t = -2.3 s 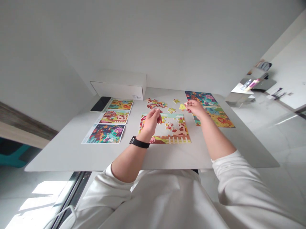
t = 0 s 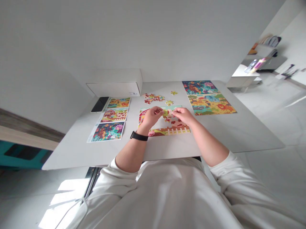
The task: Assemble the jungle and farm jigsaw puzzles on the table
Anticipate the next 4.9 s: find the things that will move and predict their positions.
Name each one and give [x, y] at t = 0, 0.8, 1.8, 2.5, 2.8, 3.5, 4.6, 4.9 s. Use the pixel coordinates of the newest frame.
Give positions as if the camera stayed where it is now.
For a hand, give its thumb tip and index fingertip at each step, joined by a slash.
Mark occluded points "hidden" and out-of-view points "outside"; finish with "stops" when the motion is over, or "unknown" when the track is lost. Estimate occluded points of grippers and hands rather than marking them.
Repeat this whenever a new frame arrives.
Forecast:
yellow-green puzzle piece: [166, 114] [166, 121] [166, 121] stops
left hand: [163, 112]/[162, 112] [164, 121]/[163, 122] [163, 123]/[163, 121] [161, 122]/[169, 122] [160, 122]/[168, 121] [160, 121]/[168, 121] [161, 119]/[163, 120] unknown
right hand: [170, 113]/[173, 116] [168, 121]/[170, 121] [169, 123]/[168, 122] [170, 124]/[170, 122] [170, 124]/[169, 122] [170, 124]/[170, 123] [173, 118]/[170, 117] [171, 119]/[169, 117]

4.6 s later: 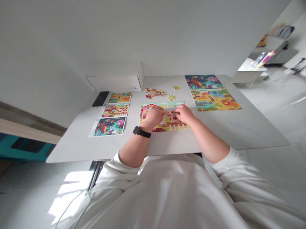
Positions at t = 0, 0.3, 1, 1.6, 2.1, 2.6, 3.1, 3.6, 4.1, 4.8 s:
right hand: [175, 114]/[171, 113] [173, 114]/[171, 113] [171, 117]/[171, 113] [171, 119]/[170, 113] [172, 115]/[170, 113] [172, 114]/[170, 112] [173, 116]/[170, 115] [173, 117]/[169, 116] stops

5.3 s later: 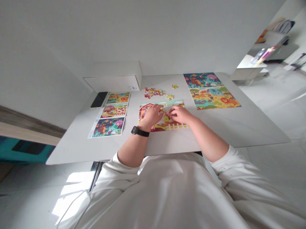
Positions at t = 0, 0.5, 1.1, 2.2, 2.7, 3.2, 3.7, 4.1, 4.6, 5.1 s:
yellow-green puzzle piece: [170, 97] [170, 97] [170, 97] [170, 97] [170, 97] [170, 97] [169, 98] [169, 94] [165, 93] [165, 95]
left hand: [161, 113]/[163, 107] [165, 116]/[165, 113] [166, 125]/[165, 111] [165, 128]/[164, 113] [165, 135]/[167, 117] [165, 134]/[167, 117] [159, 84]/[159, 80] [157, 89]/[157, 88] [162, 92]/[161, 94] [164, 93]/[160, 97]
right hand: [171, 116]/[168, 117] [169, 120]/[167, 119] [168, 120]/[166, 118] [170, 127]/[166, 119] [174, 106]/[171, 104] [174, 105]/[172, 103] [171, 100]/[169, 96] [172, 95]/[172, 93] [166, 94]/[169, 93] [165, 95]/[167, 95]

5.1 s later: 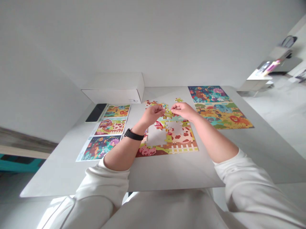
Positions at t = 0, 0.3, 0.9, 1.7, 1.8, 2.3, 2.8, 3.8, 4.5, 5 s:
yellow-green puzzle piece: [169, 114] [169, 114] [168, 121] [170, 124] stops
left hand: [168, 111]/[163, 114] [168, 111]/[164, 113] [163, 107]/[159, 114] [164, 112]/[161, 114] [163, 119]/[162, 116] [161, 127]/[166, 122] [162, 127]/[167, 125] [162, 129]/[165, 124] [140, 107]/[140, 104] [149, 113]/[152, 110]
right hand: [169, 112]/[172, 112] [169, 112]/[171, 111] [169, 121]/[170, 118] [172, 124]/[171, 122] [172, 124]/[171, 122] [172, 124]/[170, 123] [172, 124]/[171, 122] [173, 127]/[173, 124] [171, 118]/[173, 118] [171, 120]/[173, 120]

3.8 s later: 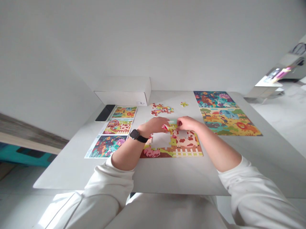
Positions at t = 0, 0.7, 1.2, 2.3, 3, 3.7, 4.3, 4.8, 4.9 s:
red barn-door puzzle piece: [155, 113] [155, 113] [156, 113] [155, 116] [168, 115] [169, 115] [168, 116] stops
left hand: [166, 131]/[170, 127] [147, 110]/[146, 106] [155, 115]/[157, 112] [156, 118]/[153, 116] [168, 120]/[167, 115] [150, 94]/[149, 106] [164, 113]/[164, 115] stops
right hand: [177, 131]/[178, 127] [176, 121]/[178, 122] [176, 123]/[178, 123] [176, 123]/[178, 123] [170, 113]/[171, 117] [171, 115]/[173, 118] [170, 116]/[173, 118] stops

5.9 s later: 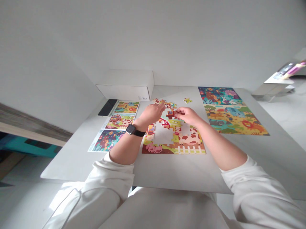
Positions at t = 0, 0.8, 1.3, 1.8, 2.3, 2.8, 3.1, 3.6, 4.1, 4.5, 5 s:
red barn-door puzzle piece: [171, 114] [160, 122] [158, 127] [155, 132] [154, 132] [153, 131] stops
red patterned puzzle piece: [157, 101] [157, 101] [157, 101] [157, 101] [157, 101] [157, 101] [157, 101] [156, 101] [157, 102] [157, 102] [150, 110]
left hand: [162, 109]/[164, 110] [156, 121]/[156, 122] [155, 127]/[156, 128] [153, 129]/[151, 125] [154, 131]/[152, 125] [155, 131]/[152, 125] [146, 111]/[144, 113] [152, 105]/[154, 100] [156, 103]/[158, 99] [154, 108]/[157, 102] [148, 114]/[149, 108]
right hand: [173, 116]/[174, 116] [168, 124]/[165, 117] [166, 130]/[162, 127] [163, 135]/[161, 132] [163, 135]/[159, 133] [164, 137]/[160, 134] [163, 136]/[161, 134] [166, 120]/[162, 119] [167, 120]/[162, 119] stops

